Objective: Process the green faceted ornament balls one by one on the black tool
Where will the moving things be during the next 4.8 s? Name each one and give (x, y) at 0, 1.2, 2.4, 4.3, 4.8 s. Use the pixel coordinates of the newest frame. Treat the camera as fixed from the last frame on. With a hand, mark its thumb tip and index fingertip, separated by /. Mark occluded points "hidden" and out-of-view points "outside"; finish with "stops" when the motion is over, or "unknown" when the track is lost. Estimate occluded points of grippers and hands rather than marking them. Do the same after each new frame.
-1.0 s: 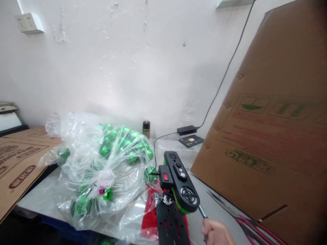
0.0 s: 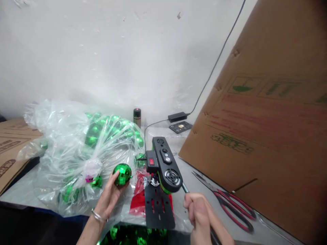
green faceted ornament ball: (122, 175) (159, 203) (160, 204) hidden hidden
black-handled drill press lever: (198, 211) (200, 219) (194, 219) (193, 208) hidden
left hand: (120, 169)/(122, 168) (164, 213)/(155, 187) (164, 214)/(155, 188) unknown
right hand: (197, 196)/(187, 220) (196, 202)/(186, 220) (195, 213)/(184, 232) (194, 201)/(191, 225) unknown

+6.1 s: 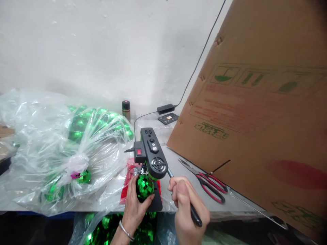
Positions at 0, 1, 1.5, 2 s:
left hand: (148, 193)/(137, 176) (154, 196)/(144, 177) stops
right hand: (181, 182)/(173, 204) (182, 191)/(170, 208) (179, 194)/(168, 209) (179, 194)/(169, 210)

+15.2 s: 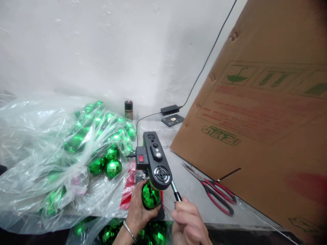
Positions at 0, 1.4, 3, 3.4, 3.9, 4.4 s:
green faceted ornament ball: (114, 169) (114, 169) hidden (144, 196) (150, 192) (150, 196)
black-handled drill press lever: (182, 208) (181, 209) (192, 204) (187, 204) stops
right hand: (191, 230)/(168, 218) (185, 222)/(168, 232) (187, 195)/(179, 224) (187, 198)/(181, 225) (186, 200)/(177, 221) (186, 200)/(179, 226)

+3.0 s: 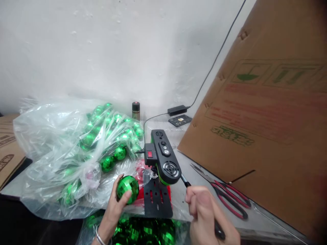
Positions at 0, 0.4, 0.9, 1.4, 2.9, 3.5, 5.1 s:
green faceted ornament ball: hidden (153, 195) (158, 190) (158, 195) (159, 193) (159, 193) (155, 199)
black-handled drill press lever: (201, 204) (197, 205) (195, 203) (196, 204) (192, 210) (192, 209) (195, 197)
right hand: (196, 190)/(189, 217) (197, 193)/(191, 218) (195, 195)/(187, 214) (196, 195)/(189, 219) (194, 209)/(185, 225) (193, 211)/(183, 223) (203, 195)/(189, 220)

